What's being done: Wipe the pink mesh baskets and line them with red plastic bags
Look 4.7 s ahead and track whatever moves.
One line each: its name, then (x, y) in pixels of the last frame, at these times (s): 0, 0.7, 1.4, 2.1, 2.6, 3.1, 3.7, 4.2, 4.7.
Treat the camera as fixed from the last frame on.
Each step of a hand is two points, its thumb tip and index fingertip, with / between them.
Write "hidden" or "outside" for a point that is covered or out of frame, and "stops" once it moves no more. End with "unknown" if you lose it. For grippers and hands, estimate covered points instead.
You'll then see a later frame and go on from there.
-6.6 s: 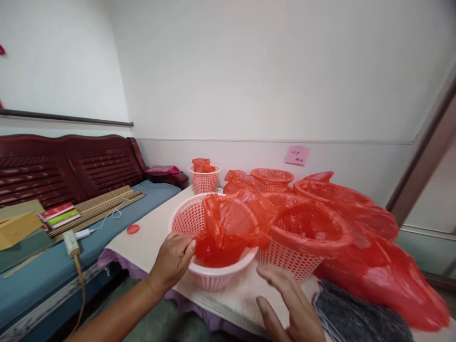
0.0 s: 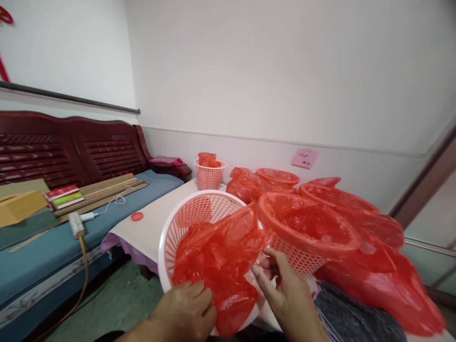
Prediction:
pink mesh basket: (210, 255) (201, 253) (187, 241) (203, 243) (204, 248) (204, 248) (209, 252) (211, 262) (194, 290)
red plastic bag: (219, 261) (210, 256) (196, 240) (208, 243) (208, 243) (212, 244) (218, 248) (213, 254) (196, 285)
left hand: (214, 307)/(206, 319) (200, 303)/(214, 293) (192, 279)/(198, 279) (211, 284)/(217, 278) (208, 291)/(217, 287) (197, 294)/(196, 300) (207, 295)/(208, 298) (188, 320)/(195, 306) (193, 236)/(200, 219)
right hand: (254, 265)/(260, 251) (227, 264)/(230, 239) (225, 242)/(227, 245) (233, 235)/(224, 222) (224, 236)/(231, 222) (242, 216)/(241, 216) (257, 227)/(258, 231) (258, 243)/(259, 246) (247, 253)/(245, 252)

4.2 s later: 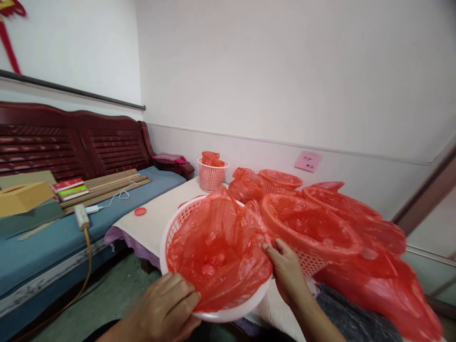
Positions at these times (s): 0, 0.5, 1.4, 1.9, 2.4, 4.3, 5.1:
pink mesh basket: (216, 258) (200, 284) (194, 284) (194, 283) (194, 283) (217, 261) (216, 261)
red plastic bag: (217, 251) (202, 279) (196, 277) (194, 277) (196, 277) (217, 255) (213, 252)
left hand: (193, 312)/(200, 299) (200, 233)/(208, 217) (202, 207)/(195, 209) (207, 206)/(201, 207) (208, 204)/(202, 207) (167, 216)/(172, 225) (173, 221)/(175, 226)
right hand: (262, 242)/(263, 246) (251, 252)/(248, 251) (248, 256)/(245, 247) (248, 257)/(244, 250) (250, 256)/(250, 242) (262, 239)/(263, 230) (261, 237)/(262, 228)

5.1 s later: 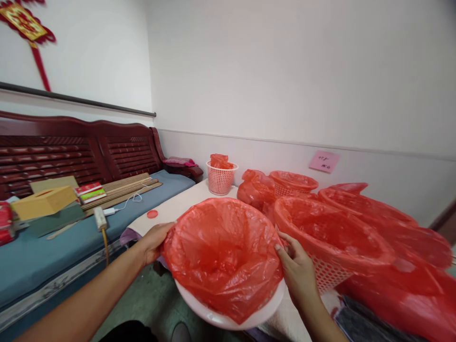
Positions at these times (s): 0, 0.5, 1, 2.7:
pink mesh basket: (228, 266) (227, 264) (231, 252) (233, 240)
red plastic bag: (224, 256) (225, 256) (231, 240) (234, 222)
left hand: (184, 224)/(185, 229) (181, 235)/(180, 235) (191, 232)/(190, 242) unknown
right hand: (274, 243)/(275, 233) (274, 242)/(275, 233) (276, 232)/(277, 229) (277, 243)/(275, 235)

